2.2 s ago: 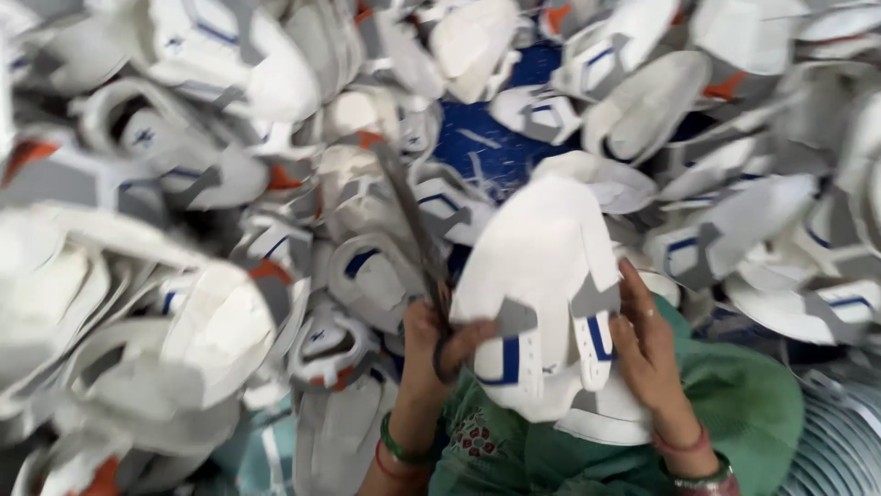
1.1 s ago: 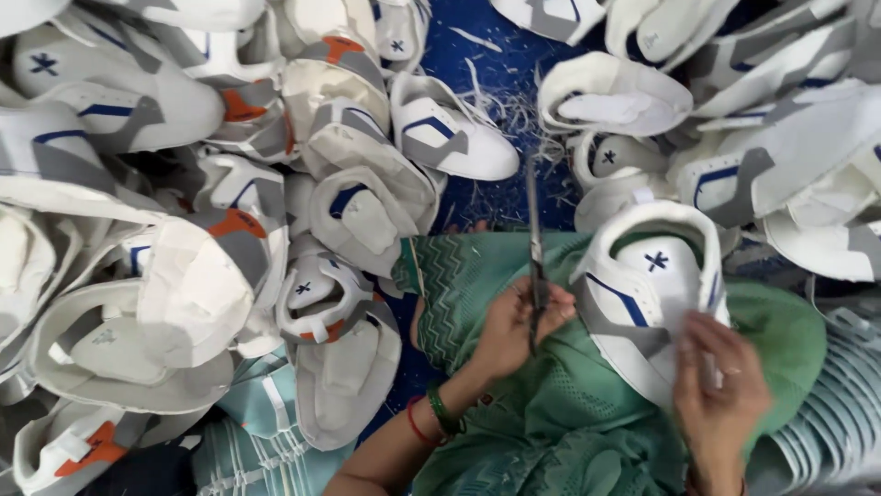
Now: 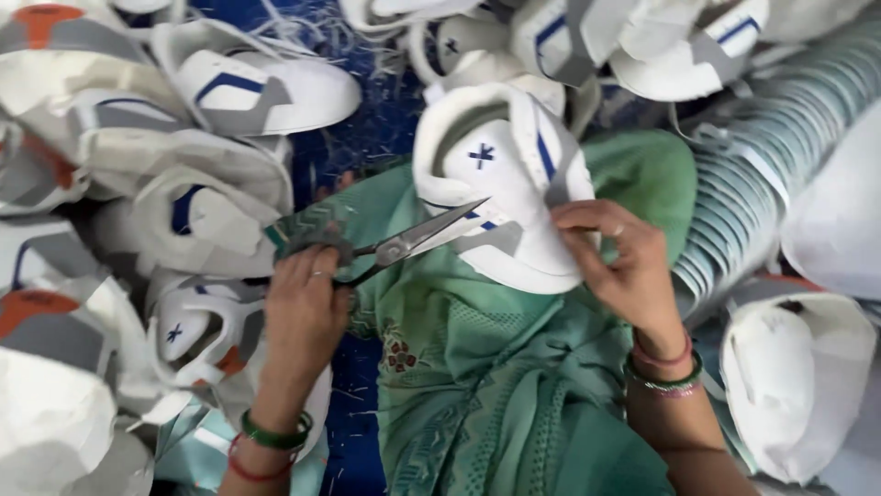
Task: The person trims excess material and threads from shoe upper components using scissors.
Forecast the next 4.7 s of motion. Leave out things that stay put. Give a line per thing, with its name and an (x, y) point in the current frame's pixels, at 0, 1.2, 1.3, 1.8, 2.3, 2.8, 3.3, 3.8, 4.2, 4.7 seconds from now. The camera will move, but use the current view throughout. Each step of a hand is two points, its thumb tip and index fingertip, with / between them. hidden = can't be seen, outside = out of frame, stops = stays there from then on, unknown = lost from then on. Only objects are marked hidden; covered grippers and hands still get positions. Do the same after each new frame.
large metal scissors: (392, 251) (416, 256) (424, 253) (432, 248) (446, 241) (443, 245) (442, 242) (440, 279) (358, 268) (400, 209)
white shoe upper with grey, blue and orange panels: (504, 186) (510, 185) (509, 182) (508, 182) (505, 182) (511, 192) (511, 192) (511, 192) (524, 171) (587, 158)
left hand: (339, 289)/(335, 251) (350, 277)/(359, 251) (354, 268)/(365, 244) (362, 270)/(373, 249) (376, 261)/(384, 245) (376, 265)/(382, 246) (374, 250)/(385, 234) (366, 278)/(381, 256) (406, 303)/(375, 272) (461, 263)/(453, 241)
right hand: (567, 235)/(558, 222) (540, 215)/(542, 214) (538, 216)/(541, 215) (589, 220)/(593, 192) (567, 213)/(573, 210) (598, 248)/(586, 239) (596, 228)/(588, 236) (585, 195)/(584, 163) (515, 227)/(530, 180) (609, 232)/(590, 196)

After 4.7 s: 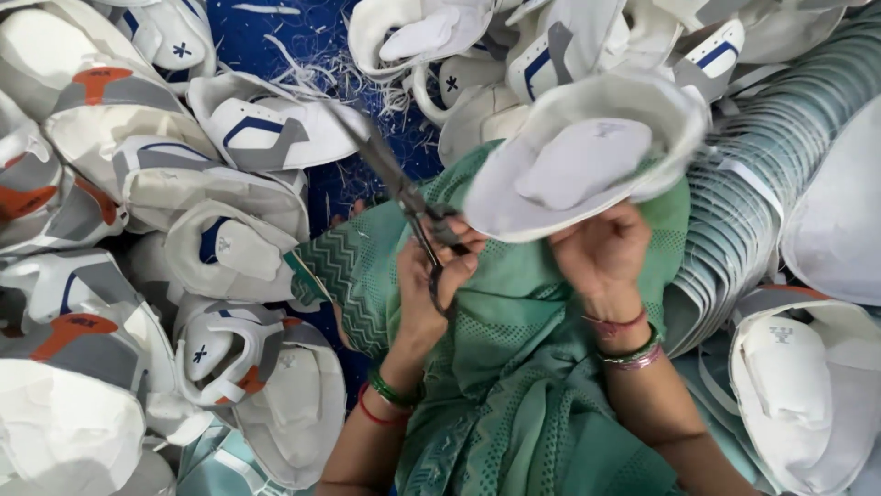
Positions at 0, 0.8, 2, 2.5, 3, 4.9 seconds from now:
large metal scissors: (410, 204) (396, 204) (414, 257) (398, 256) (366, 218) (389, 182)
white shoe upper with grey, blue and orange panels: (585, 156) (542, 198) (531, 202) (530, 201) (527, 199) (536, 208)
left hand: (469, 252)/(461, 234) (457, 255)/(451, 233) (352, 278)/(357, 254) (333, 270)/(337, 239) (374, 258)/(355, 226) (454, 219)/(434, 211)
right hand: (610, 223)/(590, 190) (546, 224)/(552, 201) (518, 194)/(524, 202) (517, 187)/(524, 196) (508, 192)/(515, 201) unknown

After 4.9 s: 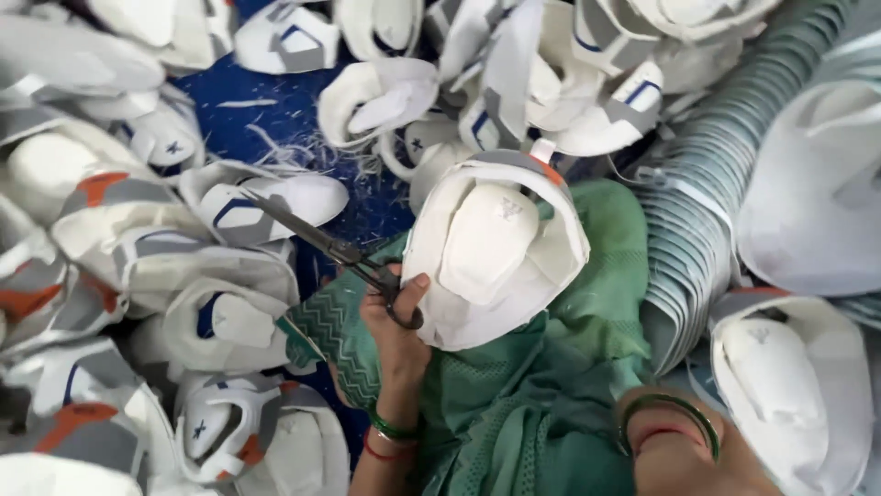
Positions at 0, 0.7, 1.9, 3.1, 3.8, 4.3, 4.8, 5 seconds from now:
large metal scissors: (351, 259) (238, 298) (424, 372) (442, 344) (436, 345) (437, 347) (428, 357) (435, 351)
white shoe upper with grey, blue and orange panels: (493, 248) (383, 240) (455, 202) (435, 219) (427, 230) (428, 229) (434, 214) (428, 236)
left hand: (418, 278)/(399, 274) (329, 317)/(311, 304) (436, 417)/(426, 374) (431, 410)/(432, 390) (420, 409)/(406, 389) (416, 418)/(403, 379) (404, 424)/(393, 387) (415, 423)/(409, 388)

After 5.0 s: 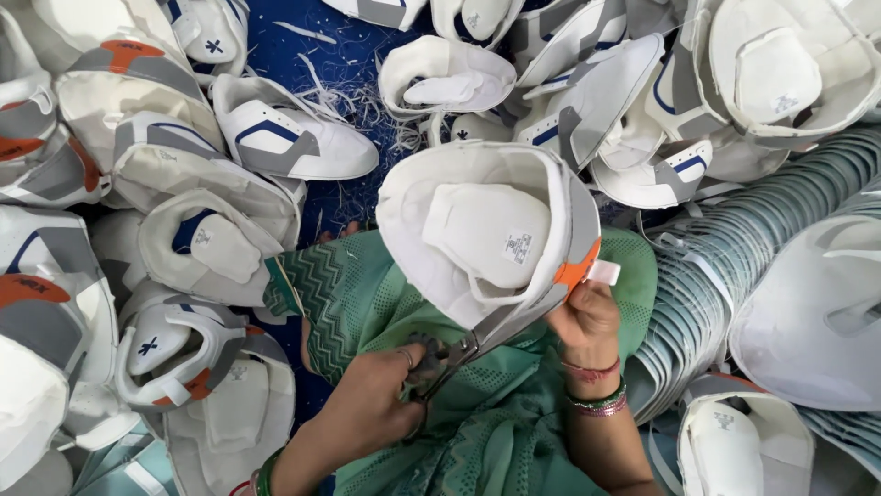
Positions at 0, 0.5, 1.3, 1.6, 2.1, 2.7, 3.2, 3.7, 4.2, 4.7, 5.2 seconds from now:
large metal scissors: (465, 349) (467, 348) (452, 344) (453, 338) (455, 342) (440, 341) (440, 337) (443, 341) (442, 332) (454, 330) (436, 298)
white shoe upper with grey, blue and orange panels: (489, 237) (488, 238) (502, 218) (494, 223) (518, 228) (513, 222) (513, 217) (520, 209) (531, 212) (536, 232) (591, 230)
left hand: (421, 409)/(427, 373) (445, 404)/(427, 386) (429, 394)/(408, 388) (431, 400)/(422, 382) (429, 404)/(421, 362) (435, 396)/(423, 364) (431, 389)/(424, 377) (438, 392)/(427, 377) (450, 391)/(447, 365) (464, 388)/(462, 355) (436, 346)/(423, 320)
right hand: (579, 293)/(565, 246) (556, 308)/(550, 261) (539, 307)/(545, 253) (515, 329)/(514, 283) (536, 316)/(545, 261) (513, 318)/(513, 282) (500, 317)/(497, 287) (497, 320)/(495, 289) (493, 323)/(489, 307) (513, 325)/(529, 271) (526, 309)/(559, 270)

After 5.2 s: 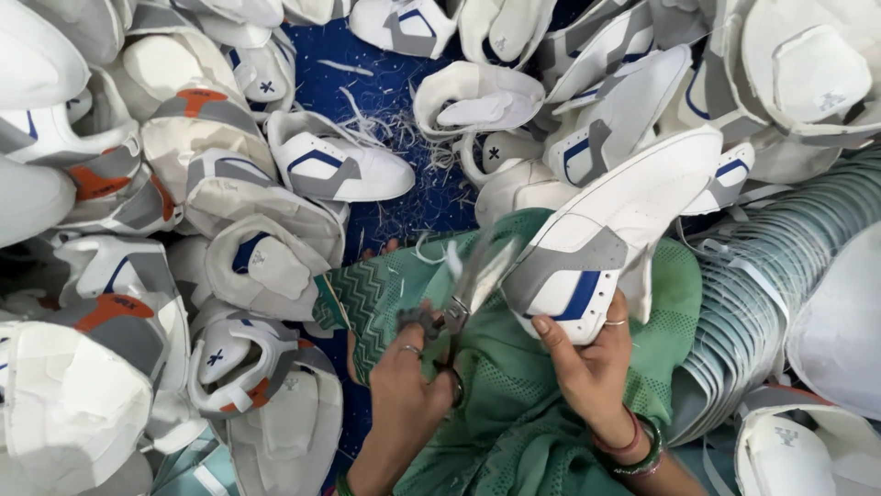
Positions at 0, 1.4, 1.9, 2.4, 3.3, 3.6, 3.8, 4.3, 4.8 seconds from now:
large metal scissors: (456, 311) (433, 303) (440, 299) (424, 306) (414, 320) (450, 318) (441, 325) (442, 311) (435, 279)
white shoe upper with grey, blue and orange panels: (603, 241) (558, 243) (519, 278) (517, 270) (574, 246) (598, 231) (625, 225) (610, 235) (550, 249)
left hand: (457, 357)/(444, 333) (462, 334)/(445, 313) (509, 351)/(501, 325) (508, 344)/(495, 315) (358, 341)/(360, 318) (395, 336)/(400, 309) (437, 354)/(437, 321) (479, 351)/(472, 318) (510, 337)/(493, 300)
right hand: (542, 319)/(574, 282) (536, 333)/(560, 291) (553, 284)/(551, 271) (543, 325)/(554, 263) (583, 309)/(593, 250) (605, 276)/(624, 218) (640, 255)/(655, 205) (625, 261)/(640, 208) (545, 292)/(561, 216)

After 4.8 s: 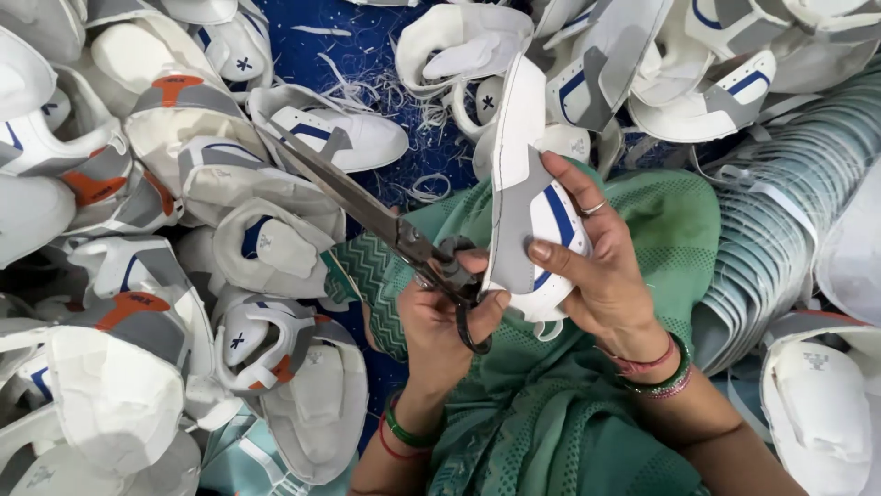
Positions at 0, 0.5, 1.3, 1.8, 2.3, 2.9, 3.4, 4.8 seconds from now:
large metal scissors: (417, 248) (423, 233) (466, 266) (445, 264) (430, 256) (299, 226) (149, 346) (465, 271)
white shoe upper with grey, blue and orange panels: (534, 200) (518, 207) (440, 240) (451, 260) (457, 284) (385, 321) (373, 314) hidden
left hand: (503, 298)/(481, 262) (494, 295)/(473, 267) (495, 302)/(483, 278) (483, 302)/(472, 269) (466, 299)/(453, 269) (348, 288)/(338, 267) (257, 311)/(237, 311) (497, 319)/(487, 305)
right hand: (531, 247)/(542, 161) (516, 249)/(534, 168) (505, 297)/(508, 273) (504, 293)/(496, 270) (495, 271)/(495, 261) (423, 279)/(414, 239) (379, 255)/(373, 250) (505, 171)/(497, 119)

